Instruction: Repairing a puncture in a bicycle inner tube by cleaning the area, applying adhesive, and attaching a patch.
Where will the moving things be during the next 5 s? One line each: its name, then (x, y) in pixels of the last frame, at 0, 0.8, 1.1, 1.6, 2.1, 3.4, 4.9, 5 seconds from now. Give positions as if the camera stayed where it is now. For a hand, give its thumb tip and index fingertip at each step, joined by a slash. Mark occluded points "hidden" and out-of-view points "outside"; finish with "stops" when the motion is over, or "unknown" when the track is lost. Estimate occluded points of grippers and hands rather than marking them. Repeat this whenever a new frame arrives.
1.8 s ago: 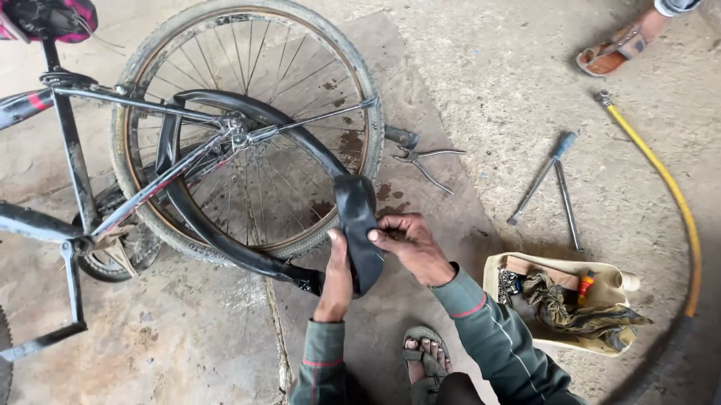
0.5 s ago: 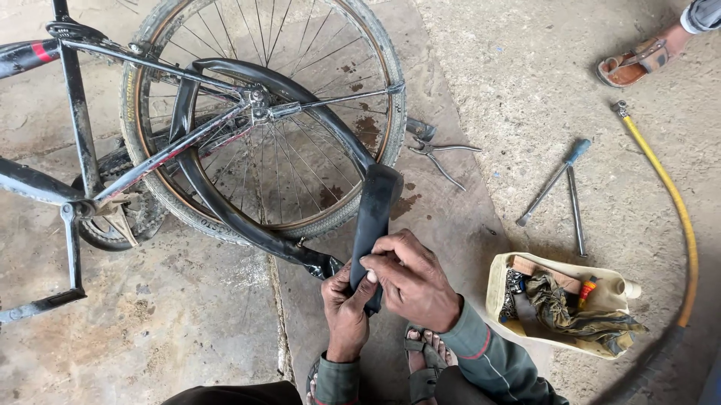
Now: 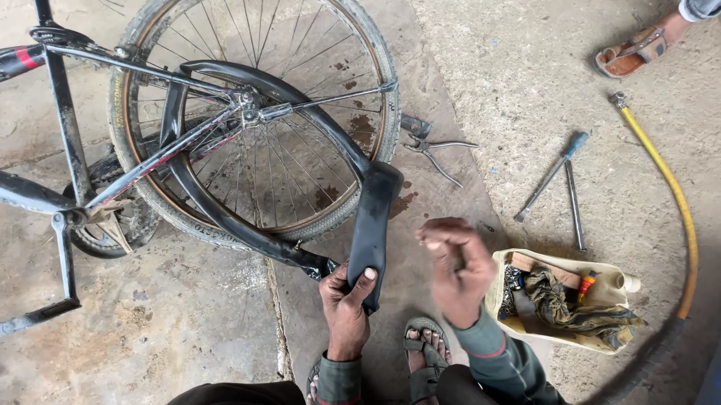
black bicycle inner tube: (371, 231) (360, 227) (374, 227) (413, 211) (411, 208) (420, 205) (485, 224) (462, 219)
wooden sanding block with green abrasive face: (545, 271) (551, 284) (549, 278) (608, 247) (507, 172) (454, 259) (526, 254) (504, 253)
left hand: (372, 270)/(374, 265) (368, 276)/(368, 282) (377, 269)/(376, 267) (417, 255)/(416, 242) (416, 253)/(416, 244) (428, 242)/(428, 228) (479, 258)/(480, 255) (478, 266)/(484, 262)
right hand: (429, 242)/(429, 236) (528, 301)/(531, 286) (522, 298)/(531, 274) (581, 228)/(633, 223) (484, 165)/(492, 149) (461, 216)/(447, 222) (519, 225)/(527, 209) (499, 214)/(499, 204)

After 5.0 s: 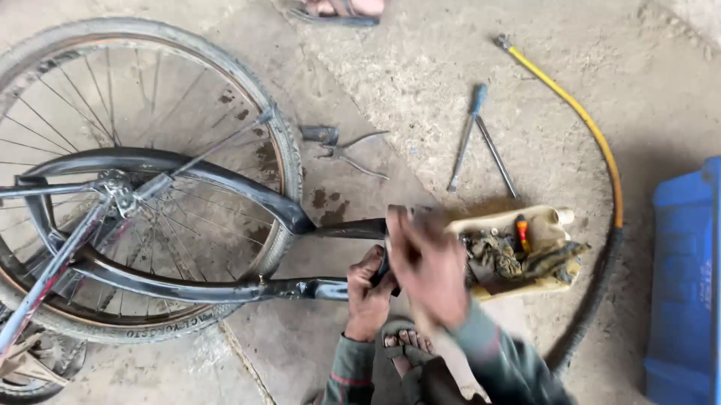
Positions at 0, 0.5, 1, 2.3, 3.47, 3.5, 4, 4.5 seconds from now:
black bicycle inner tube: (370, 230) (376, 220) (388, 252) (397, 265) (391, 254) stops
wooden sanding block with green abrasive face: (408, 264) (401, 219) (404, 196) (411, 206) (415, 256) (413, 234) (403, 216) (415, 196)
left hand: (398, 273)/(402, 267) (403, 269)/(404, 262) (398, 274)/(398, 262) (407, 286)/(410, 273) (408, 285)/(412, 271) (407, 283)/(411, 272) (401, 279)/(404, 270) (402, 279)/(402, 265)
right hand: (394, 222)/(394, 210) (393, 189)/(401, 179) (405, 171)/(413, 151) (408, 181)/(421, 165) (403, 224)/(405, 206) (401, 204)/(407, 184) (400, 187)/(407, 169) (411, 180)/(422, 159)

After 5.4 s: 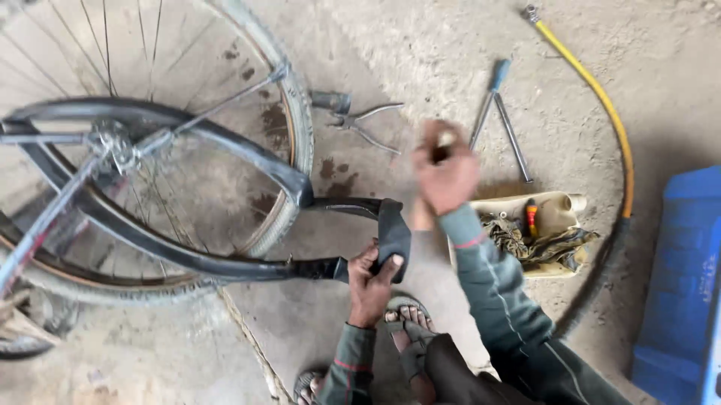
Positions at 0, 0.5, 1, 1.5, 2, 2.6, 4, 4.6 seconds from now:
wooden sanding block with green abrasive face: (428, 175) (444, 201) (440, 244) (424, 292) (434, 228) (417, 186) (443, 176) (431, 280)
left hand: (397, 258)/(396, 257) (399, 264)/(400, 255) (398, 269)/(399, 261) (397, 271)/(402, 249) (384, 262)/(387, 246) (398, 256)/(394, 244) (406, 267)/(405, 260) (409, 275)/(410, 263)
right hand: (421, 155)/(437, 131) (427, 179)/(439, 161) (435, 187)/(448, 167) (415, 232)/(415, 219) (451, 193)/(421, 193) (416, 165)/(425, 145) (437, 172)/(450, 147) (440, 232)/(449, 212)

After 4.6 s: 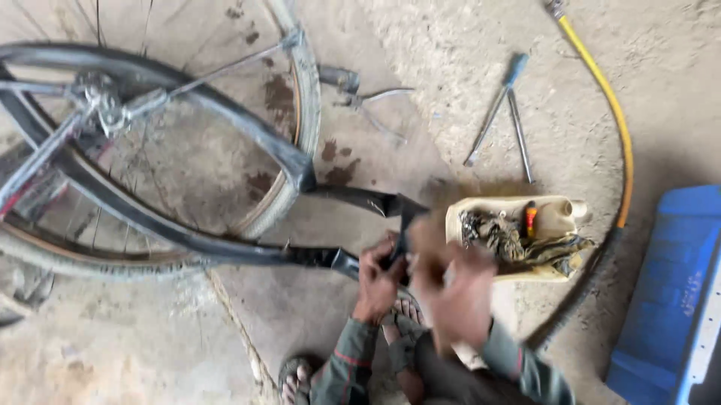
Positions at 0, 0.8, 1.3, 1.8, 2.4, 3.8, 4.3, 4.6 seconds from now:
black bicycle inner tube: (404, 223) (407, 239) (413, 225) (420, 221) (387, 191) (398, 213) (410, 232) (398, 203)
wooden sanding block with green abrasive face: (434, 276) (473, 199) (448, 246) (435, 290) (418, 219) (416, 186) (445, 182) (425, 240)
left hand: (406, 266)/(408, 255) (410, 263)/(414, 245) (412, 257)/(415, 245) (412, 261)/(419, 250) (414, 258)/(419, 248) (410, 250)/(416, 234) (414, 251)/(418, 242) (412, 250)/(415, 250)
right hand: (445, 226)/(457, 206) (459, 184)/(474, 166) (437, 228)/(446, 194) (437, 241)/(440, 228) (412, 195)/(420, 164) (414, 174)/(423, 148) (446, 162)/(462, 135) (417, 217)/(426, 188)

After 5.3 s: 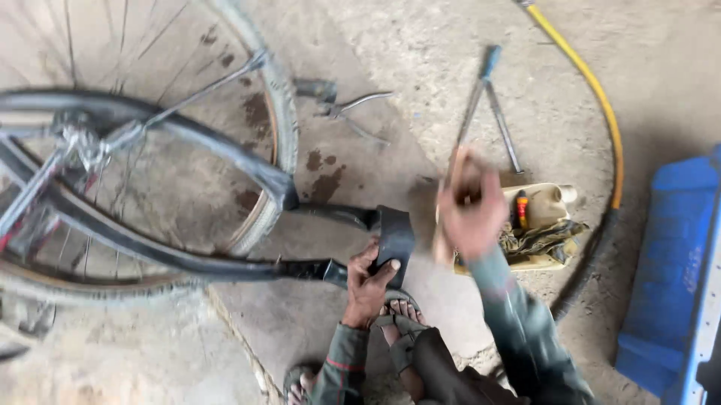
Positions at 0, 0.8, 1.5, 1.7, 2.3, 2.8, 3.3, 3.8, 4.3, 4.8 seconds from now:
black bicycle inner tube: (394, 236) (385, 240) (362, 223) (358, 227) (337, 240) (361, 245) (375, 242) (379, 240) stops
wooden sanding block with green abrasive face: (453, 205) (405, 172) (397, 191) (388, 187) (345, 175) (407, 237) (408, 179) (432, 193) (432, 222) (415, 265)
left hand: (400, 258)/(400, 250) (395, 267)/(395, 246) (377, 266)/(352, 249) (373, 262)/(348, 250) (353, 268)/(351, 264) (369, 264)/(371, 255) (385, 261)/(385, 252) (387, 264)/(387, 257) (386, 258)/(384, 256) (387, 269)/(392, 254)
right hand: (430, 195)/(448, 169) (407, 163)/(416, 141) (369, 207)/(379, 183) (358, 207)/(372, 183) (325, 212)/(339, 184) (415, 221)/(382, 218) (397, 176)/(415, 147) (409, 197)/(434, 161) (406, 209)/(430, 178) (411, 240)/(421, 223)

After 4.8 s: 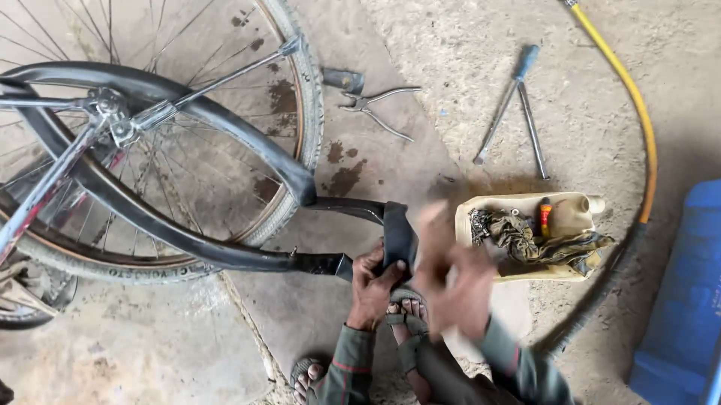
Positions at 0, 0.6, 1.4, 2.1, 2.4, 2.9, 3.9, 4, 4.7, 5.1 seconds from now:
black bicycle inner tube: (398, 234) (387, 228) (393, 214) (386, 243) (381, 243) (388, 245) (380, 242) (384, 242) (389, 241) (372, 197)
wooden sanding block with green abrasive face: (434, 264) (407, 228) (414, 283) (424, 176) (397, 228) (401, 195) (416, 163) (433, 205) (398, 194) (400, 227)
left hand: (404, 267)/(409, 253) (401, 274)/(408, 257) (398, 266)/(403, 256) (395, 266)/(399, 256) (396, 268)/(401, 262) (398, 272)/(401, 257) (393, 269)/(392, 251) (393, 266)/(393, 251) (401, 268)/(403, 254) (405, 267)/(403, 264)
right hand: (430, 239)/(440, 222) (395, 216)/(407, 185) (404, 247)/(412, 215) (415, 177)/(438, 144) (388, 220)/(395, 183) (397, 181)/(408, 157) (404, 165)/(423, 132) (410, 199)/(429, 163) (391, 189)/(401, 154) (389, 218)/(396, 184)

